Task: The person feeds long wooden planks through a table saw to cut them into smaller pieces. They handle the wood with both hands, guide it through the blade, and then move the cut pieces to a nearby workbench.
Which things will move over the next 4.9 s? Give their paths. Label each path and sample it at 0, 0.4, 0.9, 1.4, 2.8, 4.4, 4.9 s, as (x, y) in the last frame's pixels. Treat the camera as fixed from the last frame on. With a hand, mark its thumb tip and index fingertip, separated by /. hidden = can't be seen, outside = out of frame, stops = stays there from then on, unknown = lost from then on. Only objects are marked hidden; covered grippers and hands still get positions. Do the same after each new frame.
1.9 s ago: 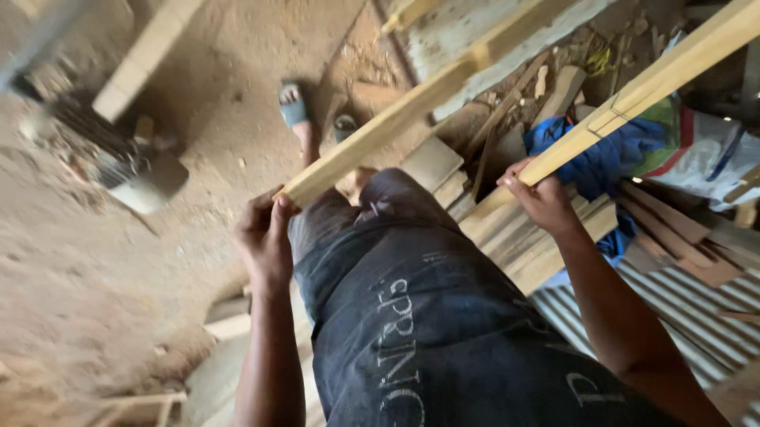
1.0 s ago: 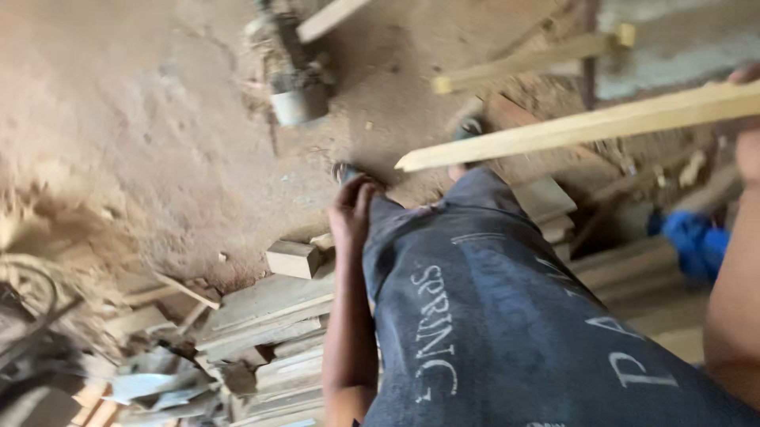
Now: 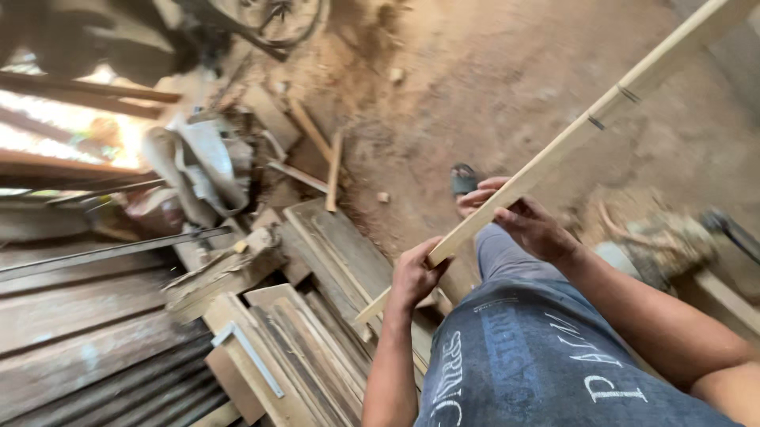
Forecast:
long pale wooden strip with pencil marks: (546, 160) outside outside outside outside stops
left hand: (452, 258)/(446, 237) (248, 2)/outside outside outside outside outside outside
right hand: (498, 206)/(483, 189) outside outside outside outside stops

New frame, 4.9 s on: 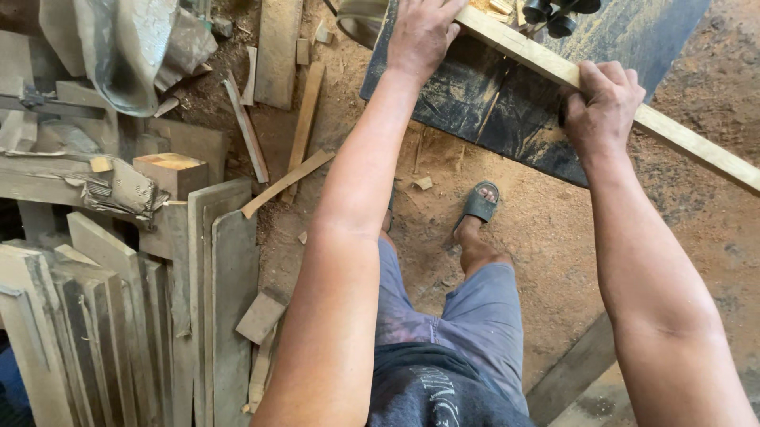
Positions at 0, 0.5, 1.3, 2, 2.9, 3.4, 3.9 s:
long pale wooden strip with pencil marks: (574, 76) (567, 79) (598, 82) (601, 77) (604, 76) (606, 90) (602, 80)
left hand: (457, 27)/outside (443, 33)/(450, 6) (450, 23)/outside (452, 29)/outside (455, 24)/outside (450, 57)/(466, 30) (452, 43)/(471, 15)
right hand: (582, 90)/(576, 81) (571, 92)/(566, 91) (568, 83)/(573, 66) (575, 79)/(579, 65) (574, 77)/(581, 62) (598, 105)/(601, 87) (595, 92)/(598, 82)

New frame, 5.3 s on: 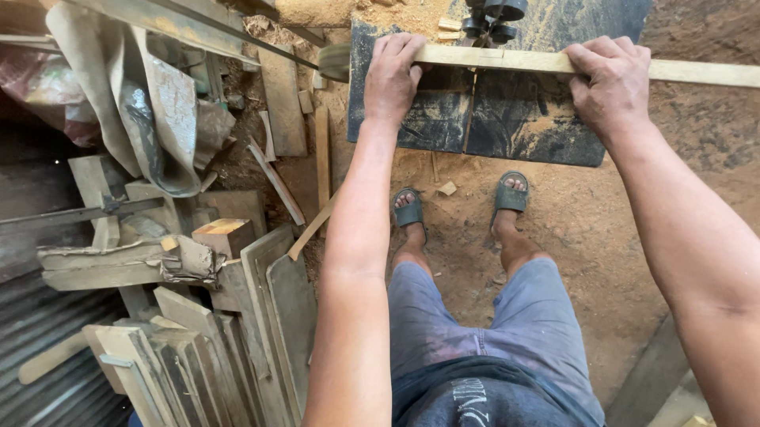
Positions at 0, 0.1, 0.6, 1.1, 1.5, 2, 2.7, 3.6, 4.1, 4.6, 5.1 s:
long pale wooden strip with pencil marks: (568, 63) (569, 66) (561, 67) (563, 64) (564, 65) (565, 61) (561, 67) (556, 72) (555, 67) (555, 68) (550, 71)
right hand: (580, 79)/(574, 68) (578, 76)/(574, 68) (567, 80)/(568, 67) (573, 77)/(572, 66) (570, 74)/(571, 69) (569, 74)/(570, 62) (567, 80)/(565, 69) (553, 85)/(554, 74) (560, 77)/(559, 65) (556, 79)/(561, 71) (552, 83)/(555, 73)

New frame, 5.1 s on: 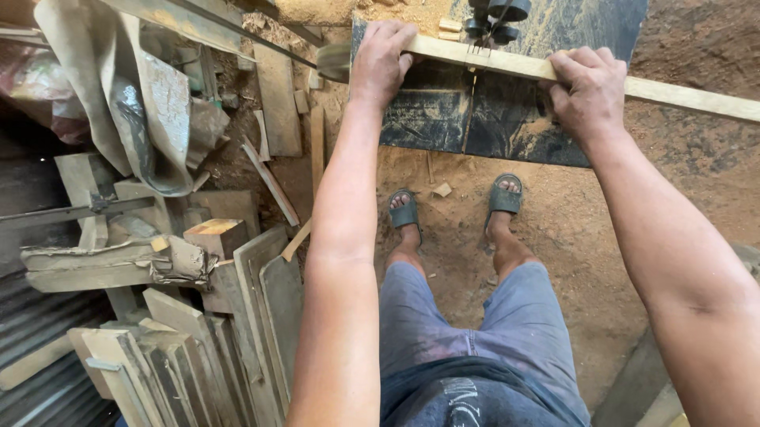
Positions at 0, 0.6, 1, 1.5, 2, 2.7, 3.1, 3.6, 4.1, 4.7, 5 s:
long pale wooden strip with pencil marks: (549, 70) (550, 66) (544, 77) (545, 71) (550, 68) (574, 228) outside (575, 160) (488, 124) (455, 120) (449, 120)
left hand: (410, 58)/(415, 30) (410, 52)/(417, 24) (405, 59)/(412, 31) (408, 51)/(414, 24) (405, 50)/(412, 25) (387, 217)/(404, 205) (503, 307)/(501, 294) (462, 309)/(447, 287) (420, 284)/(409, 261) (376, 255)/(367, 238) (374, 253)/(365, 236)
right hand: (550, 83)/(554, 72) (551, 76)/(554, 66) (543, 89)/(546, 77) (545, 84)/(548, 71) (545, 80)/(547, 69) (573, 245)/(582, 213) (661, 264)/(688, 269) (534, 169)/(553, 157) (466, 150)/(488, 125) (446, 130)/(467, 96) (443, 127)/(465, 92)

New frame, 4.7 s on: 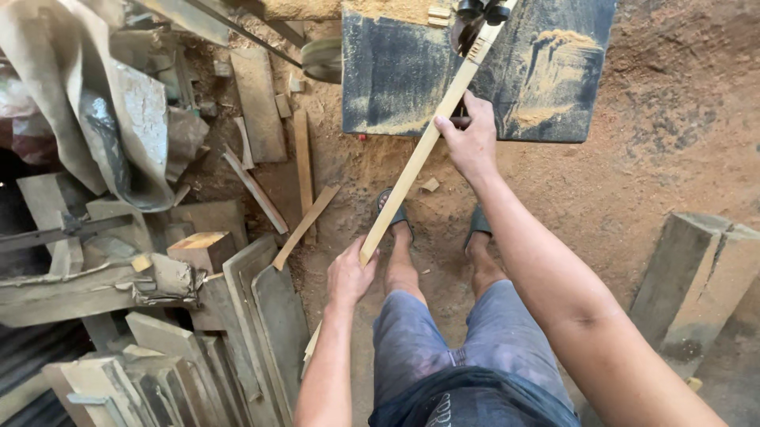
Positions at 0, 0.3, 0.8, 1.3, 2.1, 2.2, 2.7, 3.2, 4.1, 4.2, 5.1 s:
long pale wooden strip with pencil marks: (446, 109) (441, 110) (433, 111) (432, 106) (428, 97) (430, 96) (415, 103) (424, 111) (441, 113) stops
left hand: (377, 251)/(366, 234) (375, 249)/(364, 232) (365, 246)/(355, 228) (355, 240)/(346, 222) (349, 228)/(338, 213) (346, 227)/(336, 211) (333, 217)/(322, 202) (358, 234)/(347, 222) (396, 247)/(384, 232) (401, 248)/(388, 234) (413, 248)/(399, 235)
right hand: (439, 118)/(457, 85) (436, 116)/(455, 81) (434, 116)/(451, 78) (430, 113)/(452, 80) (428, 102)/(453, 75) (428, 103)/(453, 76) (422, 97)/(445, 68) (433, 103)/(451, 66) (447, 104)/(459, 66) stops

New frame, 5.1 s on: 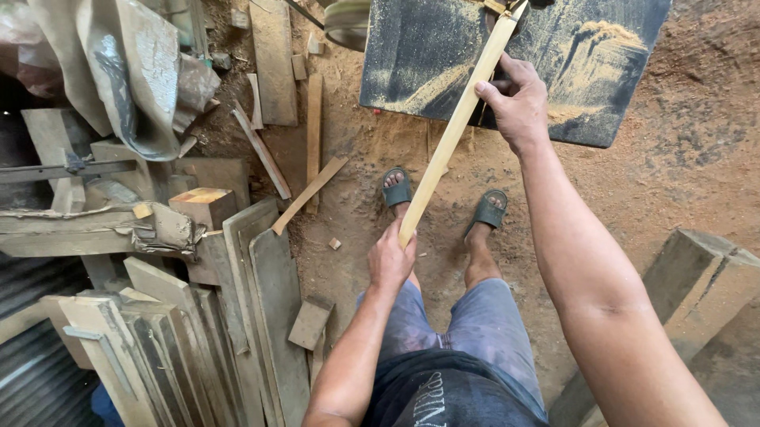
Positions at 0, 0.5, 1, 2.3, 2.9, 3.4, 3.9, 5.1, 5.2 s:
long pale wooden strip with pencil marks: (468, 102) (480, 110) (652, 187) (568, 97) (517, 53) (503, 51) (504, 48) (497, 47) (497, 46)
left hand: (414, 233)/(402, 218) (414, 245)/(399, 224) (445, 239)/(428, 235) (504, 174)/(496, 155) (503, 98)/(490, 75) (497, 93)/(481, 75) (500, 98)/(481, 78) (491, 92)/(473, 69) (492, 91)/(474, 70)
right hand: (477, 89)/(495, 48) (487, 105)/(505, 77) (586, 225)/(617, 184) (509, 160)/(522, 136) (505, 78)/(519, 45) (497, 81)/(512, 42) (498, 83)/(510, 47) (492, 77)/(506, 40) (492, 77)/(504, 41)

